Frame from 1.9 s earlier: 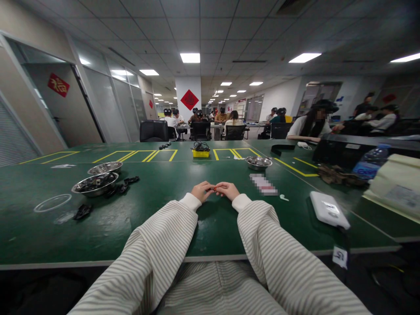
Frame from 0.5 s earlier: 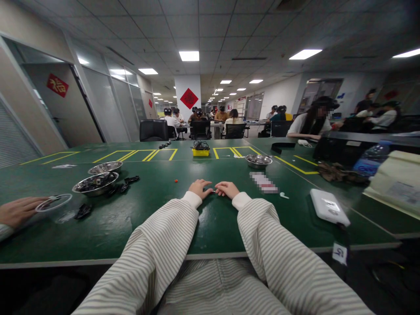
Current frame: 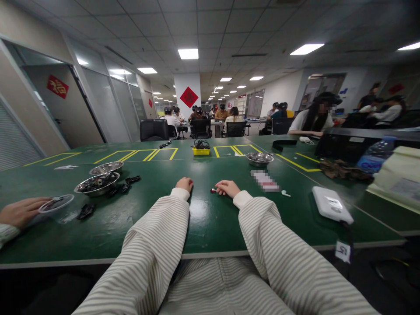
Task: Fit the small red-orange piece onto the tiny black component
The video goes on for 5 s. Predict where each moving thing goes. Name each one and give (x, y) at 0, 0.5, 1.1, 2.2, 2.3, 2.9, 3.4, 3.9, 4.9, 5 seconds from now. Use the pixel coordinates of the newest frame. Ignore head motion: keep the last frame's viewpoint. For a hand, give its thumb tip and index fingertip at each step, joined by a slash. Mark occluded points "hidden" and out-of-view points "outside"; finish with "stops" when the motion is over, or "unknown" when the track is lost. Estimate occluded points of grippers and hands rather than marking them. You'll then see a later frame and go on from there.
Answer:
small red-orange piece: hidden hidden (215, 185) (215, 185) (215, 184) (214, 183) (194, 182) (176, 181) (216, 184) (216, 184)
left hand: (193, 183)/(192, 182) (216, 191)/(216, 187) (213, 189)/(216, 186) (213, 188)/(215, 184) (212, 188)/(215, 184) (213, 188)/(217, 183) (178, 181)/(175, 179) (216, 193)/(218, 187) (216, 183)/(217, 179) (217, 184)/(218, 179)

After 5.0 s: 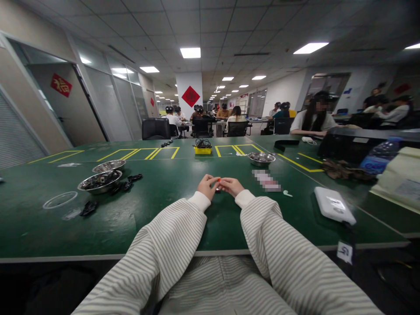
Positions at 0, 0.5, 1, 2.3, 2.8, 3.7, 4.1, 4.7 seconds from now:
small red-orange piece: (219, 183) (222, 184) (219, 185) (176, 179) (190, 181) (217, 184) stops
left hand: (219, 183)/(220, 178) (219, 193)/(218, 191) (217, 188)/(218, 185) (212, 188)/(214, 182) (180, 179)/(177, 176) (217, 190)/(218, 181) (215, 192)/(219, 188) (215, 187)/(218, 181)

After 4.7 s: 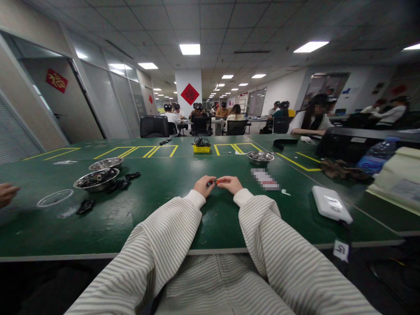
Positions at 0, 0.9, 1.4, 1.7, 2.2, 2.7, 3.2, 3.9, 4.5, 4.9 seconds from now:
small red-orange piece: (216, 182) (217, 183) hidden hidden hidden (164, 180) (183, 181) (217, 183) stops
left hand: (213, 185)/(216, 180) (215, 185)/(217, 181) (216, 186)/(218, 182) (202, 179)/(203, 176) (175, 178)/(172, 173) (196, 178)/(193, 174) (191, 179)/(191, 178) (219, 186)/(220, 175) (213, 189)/(213, 187) (214, 188)/(215, 185)

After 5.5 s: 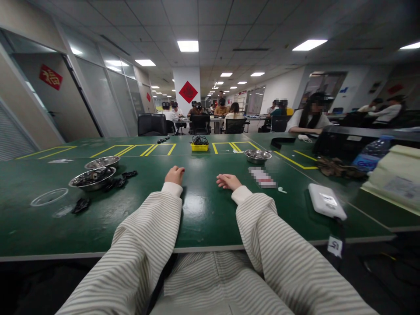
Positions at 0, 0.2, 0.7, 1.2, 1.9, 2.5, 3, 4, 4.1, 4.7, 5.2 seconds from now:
small red-orange piece: (190, 181) (182, 181) (163, 178) (182, 179) (213, 179) stops
left hand: (183, 173)/(184, 171) (165, 178)/(166, 178) (202, 184)/(205, 177) (175, 173)/(173, 169) (214, 183)/(216, 174) (211, 188)/(212, 186) (210, 184)/(211, 180) stops
right hand: (218, 176)/(217, 179) (218, 178)/(217, 181) (218, 179)/(216, 181) (217, 179)/(216, 181) (212, 181)/(211, 182) (214, 183)/(215, 185) (213, 185)/(213, 182) (214, 181)/(215, 179) stops

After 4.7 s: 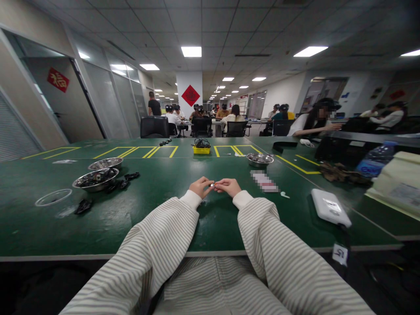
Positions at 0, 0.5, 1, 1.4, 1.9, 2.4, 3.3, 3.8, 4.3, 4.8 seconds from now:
small red-orange piece: (215, 184) (216, 184) (215, 185) (215, 184) (215, 183) (215, 183) (213, 184) (196, 183) (179, 181) (164, 180)
left hand: (213, 188)/(213, 183) (214, 188)/(215, 183) (214, 188)/(215, 183) (214, 187)/(214, 182) (214, 187)/(213, 182) (214, 187)/(214, 182) (212, 185)/(211, 181) (202, 178)/(203, 174) (170, 180)/(169, 177) (206, 187)/(205, 183)

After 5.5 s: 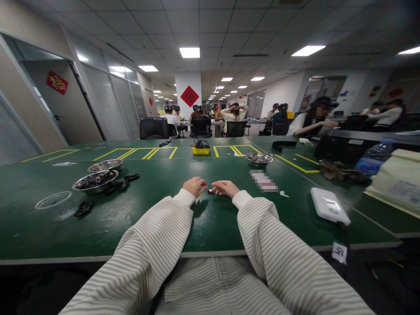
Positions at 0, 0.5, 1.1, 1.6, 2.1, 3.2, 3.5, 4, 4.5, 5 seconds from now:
small red-orange piece: (192, 185) (214, 188) (215, 187) (215, 186) (215, 186) hidden hidden (159, 181) (159, 181) hidden
left hand: (205, 187)/(203, 185) (216, 190)/(215, 186) (212, 190)/(213, 188) (212, 188)/(212, 185) (212, 189)/(213, 185) (169, 181)/(169, 181) (162, 183)/(160, 179) (208, 191)/(209, 189) (213, 194)/(211, 188) (165, 180)/(165, 186)
right hand: (215, 183)/(212, 186) (214, 189)/(213, 190) (215, 188)/(214, 187) (216, 188)/(214, 186) (216, 187)/(214, 186) (220, 181)/(219, 184) (246, 178)/(251, 175) (252, 180)/(269, 178) stops

